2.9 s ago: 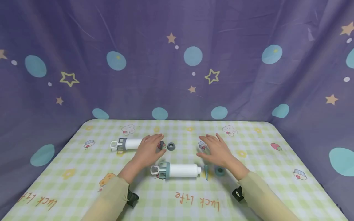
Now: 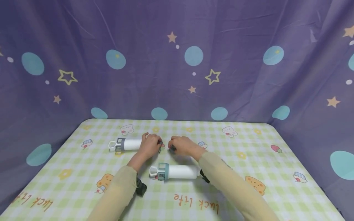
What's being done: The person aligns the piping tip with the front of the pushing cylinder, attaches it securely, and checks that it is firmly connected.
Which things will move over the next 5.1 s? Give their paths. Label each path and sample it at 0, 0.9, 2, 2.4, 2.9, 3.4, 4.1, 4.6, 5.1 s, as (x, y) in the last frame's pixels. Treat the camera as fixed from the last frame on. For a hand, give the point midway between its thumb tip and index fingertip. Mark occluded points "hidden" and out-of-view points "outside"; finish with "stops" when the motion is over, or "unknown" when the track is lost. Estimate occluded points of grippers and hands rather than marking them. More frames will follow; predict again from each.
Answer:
slender gray piping tip: (160, 147) (163, 146) (171, 139) (174, 138) (177, 140) (179, 139) stops
gray coupler ring: (173, 148) (178, 144) (180, 142) stops
left hand: (158, 143) (158, 139) (164, 136) (166, 137) (170, 138) (173, 140) (174, 141) (174, 142) (169, 141)
right hand: (167, 150) (173, 144) (176, 141) stops

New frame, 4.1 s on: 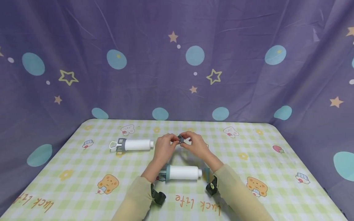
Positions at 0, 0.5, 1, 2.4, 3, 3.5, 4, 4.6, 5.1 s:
white piping cylinder with gray collar: (132, 145) (132, 145) (132, 145) (132, 144) (132, 144) (133, 145) (141, 144) (151, 144) (156, 144)
slender gray piping tip: (181, 139) (182, 140) (182, 141) (186, 142) (187, 143) (188, 142) (187, 142) stops
left hand: (175, 141) (176, 142) (170, 141) (143, 144) (142, 143) (142, 142) (151, 141) (162, 143) (166, 143)

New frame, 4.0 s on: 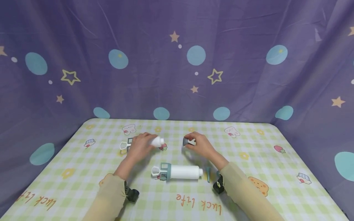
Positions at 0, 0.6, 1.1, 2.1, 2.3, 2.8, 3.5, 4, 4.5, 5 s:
white piping cylinder with gray collar: (143, 143) (152, 144) (157, 143) stops
left hand: (152, 141) (163, 142) (167, 142) (171, 142) stops

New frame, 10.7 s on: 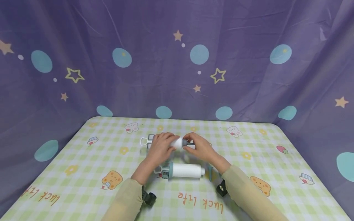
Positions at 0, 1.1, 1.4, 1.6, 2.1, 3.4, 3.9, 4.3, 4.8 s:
white piping cylinder with gray collar: (163, 142) (163, 142) (163, 142) (163, 142) (163, 143) (162, 141) (159, 142) (158, 143) (156, 143)
slender gray piping tip: (190, 144) (191, 143) (191, 144) (191, 144) (191, 143) (191, 142) (188, 142) (185, 143) (182, 144)
gray coupler ring: (184, 143) (184, 143) (185, 143) (184, 143) (185, 143) (185, 142) (181, 141) (179, 143) (176, 144)
right hand: (179, 143) (179, 141) (180, 143) (180, 143) (181, 143) (179, 142) (177, 141) (175, 143) (172, 144)

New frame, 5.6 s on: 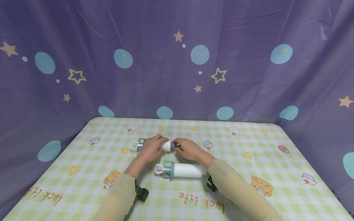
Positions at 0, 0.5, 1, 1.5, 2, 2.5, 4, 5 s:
slender teal piping tip: (211, 173) (211, 173) (211, 173) (211, 173) (211, 173) (211, 173) (212, 173) (201, 154)
teal coupler ring: hidden hidden hidden (224, 173) (224, 173) (224, 173) (222, 170) (210, 154)
left hand: (163, 145) (163, 146) (167, 144) (178, 148) (192, 155) (204, 161) (207, 165) (194, 151)
right hand: (170, 145) (171, 146) (181, 145) (195, 149) (205, 157) (211, 167) (215, 171) (203, 154)

